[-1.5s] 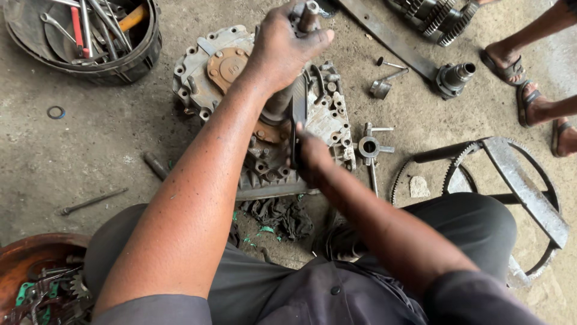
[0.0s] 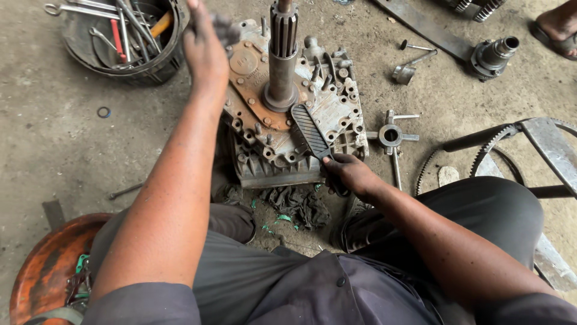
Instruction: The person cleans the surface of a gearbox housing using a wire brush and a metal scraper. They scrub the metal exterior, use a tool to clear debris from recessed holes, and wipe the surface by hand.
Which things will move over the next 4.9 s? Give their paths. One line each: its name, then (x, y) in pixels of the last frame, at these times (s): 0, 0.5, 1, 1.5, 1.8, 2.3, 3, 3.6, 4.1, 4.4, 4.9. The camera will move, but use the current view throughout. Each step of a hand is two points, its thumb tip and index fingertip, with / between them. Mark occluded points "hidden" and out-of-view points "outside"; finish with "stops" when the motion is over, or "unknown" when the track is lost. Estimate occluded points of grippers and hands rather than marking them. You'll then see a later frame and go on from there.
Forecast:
wire brush: (319, 149) (319, 150) (285, 153) (275, 129) (283, 130) (297, 140) (289, 144) (291, 141) (285, 146) stops
gearbox housing cover with splined shaft: (281, 101) (281, 101) (280, 103) (282, 104) (277, 110) (280, 122) (275, 127) stops
thin flat metal scraper: hidden hidden hidden hidden hidden hidden hidden hidden hidden (174, 148) (135, 108)
left hand: (192, 3)/(225, 27) (180, 90)/(193, 103) (208, 83)/(203, 76) (217, 89)/(211, 83) (213, 108)/(210, 105) (228, 148)/(225, 143) (222, 146)/(222, 158) (170, 136)/(179, 141) (163, 113)/(169, 123) (149, 110)/(161, 126) (96, 73)/(119, 88)
right hand: (324, 158)/(323, 172) (311, 171)/(319, 172) (295, 179)/(294, 158) (281, 161)/(290, 143) (293, 156)/(302, 147) (304, 165)/(311, 150) (289, 172)/(291, 156) (291, 170)/(291, 153) (290, 172)/(288, 156) stops

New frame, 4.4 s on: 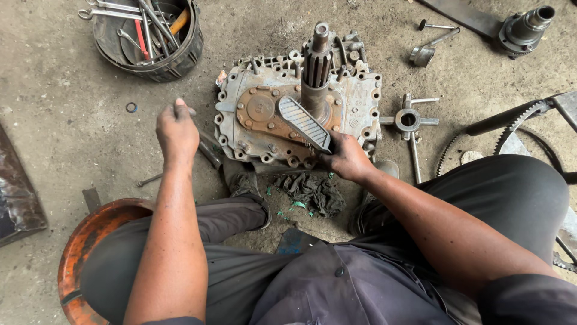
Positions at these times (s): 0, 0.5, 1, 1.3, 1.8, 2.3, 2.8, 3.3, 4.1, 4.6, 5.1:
wire brush: (311, 129) (311, 130) (314, 138) (323, 133) (326, 136) (328, 127) (324, 126) (365, 80) outside (366, 45) (401, 81)
gearbox housing cover with splined shaft: (298, 113) (298, 112) (297, 116) (300, 113) (301, 112) (303, 112) (301, 113) (305, 117) (313, 70) (302, 80) (318, 73)
thin flat metal scraper: (204, 135) (165, 99) (82, 152) (162, 168) (31, 103) (242, 133) (239, 134) (243, 131) (256, 24) (241, 32) (240, 21)
left hand: (179, 99)/(191, 114) (129, 67)/(150, 80) (44, 156)/(51, 154) (153, 182)/(149, 182) (87, 123)/(79, 113) (258, 150)/(254, 141) (256, 145)/(257, 143) (266, 141)/(265, 143) (251, 43)/(245, 54) (244, 43)/(235, 51) (249, 38)/(238, 47)
right hand: (317, 157)/(315, 138) (317, 158)/(316, 141) (322, 162)/(320, 149) (326, 160)/(321, 145) (326, 162)/(321, 143) (321, 159)/(323, 143) (319, 155)/(321, 144) (341, 127)/(351, 115) (352, 3)/(360, 4) (384, 81)/(393, 36) (421, 118)/(404, 84)

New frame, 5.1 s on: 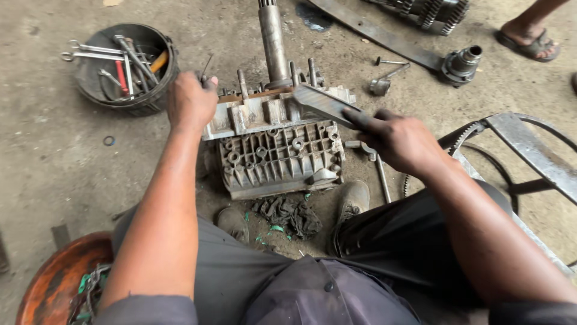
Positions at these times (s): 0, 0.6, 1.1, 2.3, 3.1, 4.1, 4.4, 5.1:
wire brush: (341, 112) (324, 123) (306, 121) (289, 127) (280, 125) (265, 133) (293, 127) (287, 132)
thin flat metal scraper: (206, 67) (217, 61) (218, 62) (203, 60) hidden (207, 65) (204, 60) (203, 62)
left hand: (214, 79)/(205, 88) (217, 72)/(212, 82) (217, 75)/(213, 86) (211, 69)/(213, 83) (213, 71)/(219, 85) (214, 68)/(214, 93) stops
right hand: (361, 142)/(343, 115) (328, 154)/(331, 120) (307, 149)/(309, 114) (315, 158)/(295, 125) (317, 159)/(283, 127) (303, 163)/(266, 131) (327, 143)/(300, 118) (308, 159)/(288, 123)

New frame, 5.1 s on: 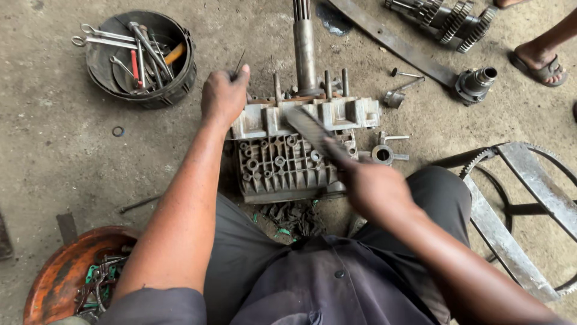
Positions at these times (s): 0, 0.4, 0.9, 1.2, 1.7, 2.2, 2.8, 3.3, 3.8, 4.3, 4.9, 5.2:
wire brush: (325, 144) (299, 138) (289, 104) (287, 117) (285, 93) (289, 94) (323, 105) (325, 119) (298, 149) (309, 181) (312, 158) (305, 153)
thin flat metal scraper: (238, 64) (243, 63) (249, 58) (249, 55) (249, 57) (247, 61) (247, 57) (245, 61) (247, 57) (247, 62) (243, 66) (243, 74)
left hand: (248, 68)/(243, 94) (250, 63)/(244, 87) (253, 59)/(245, 83) (252, 57)/(243, 78) (254, 59)/(246, 82) (252, 60)/(246, 83) (250, 62)/(241, 83) (251, 63)/(245, 89) (250, 65)/(243, 87) (252, 68)/(245, 88) (242, 76)/(242, 82) (242, 82)/(239, 70)
right hand: (342, 172)/(327, 136) (300, 170)/(305, 127) (278, 130)/(299, 94) (281, 154)/(300, 117) (265, 116)/(292, 80) (263, 113)/(291, 78) (332, 133)/(337, 100) (351, 155)/(357, 139) (286, 195)/(288, 190) (325, 240)/(322, 232) (277, 183)/(263, 172) (298, 112)/(297, 114)

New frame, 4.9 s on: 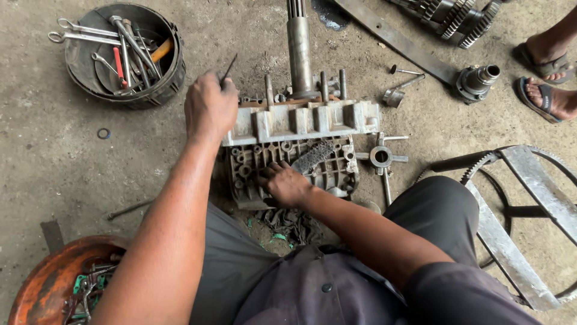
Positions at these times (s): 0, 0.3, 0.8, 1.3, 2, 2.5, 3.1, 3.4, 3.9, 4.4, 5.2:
wire brush: (305, 162) (293, 169) stops
thin flat metal scraper: (228, 70) (228, 78) (232, 83) (272, 75) (304, 80) (293, 94) (289, 97) (288, 88) (279, 89) (277, 89) (279, 99)
left hand: (228, 80)/(228, 86) (227, 88)/(224, 73) (241, 99)/(230, 76) (260, 108)/(247, 97) (253, 99)/(248, 91) (262, 113)/(248, 95) (263, 113)/(248, 96) (263, 113)/(248, 97) (264, 114)/(250, 97) (263, 113)/(246, 92) (262, 115)/(247, 96)
right hand: (268, 189)/(253, 178) (286, 126)/(285, 129) (239, 79)/(235, 76) (296, 60)/(292, 38) (286, 89)/(286, 92) (283, 104)/(283, 108) (282, 100)/(282, 103) (282, 103)/(283, 106) (276, 99)/(277, 101) (273, 99)/(274, 100) (279, 98)/(276, 99)

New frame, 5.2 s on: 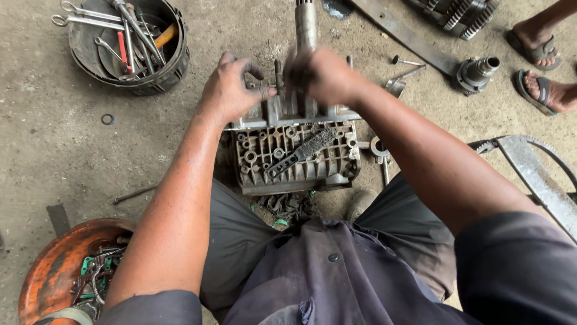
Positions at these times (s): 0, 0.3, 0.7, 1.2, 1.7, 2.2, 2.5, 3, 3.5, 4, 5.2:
thin flat metal scraper: (290, 79) (288, 81) (288, 76) (287, 77) (298, 117) (300, 117) (298, 118) (294, 122) (294, 117) (288, 120) (300, 120)
right hand: (291, 78)/(287, 79) (289, 82)/(288, 84) (290, 78)/(293, 82) (291, 85)/(291, 87) (307, 119)/(301, 113) (313, 126)/(306, 123) (306, 125)/(297, 121) (297, 132)/(285, 119) (298, 125)/(290, 117) (283, 120)/(282, 118) (299, 119)/(296, 116)

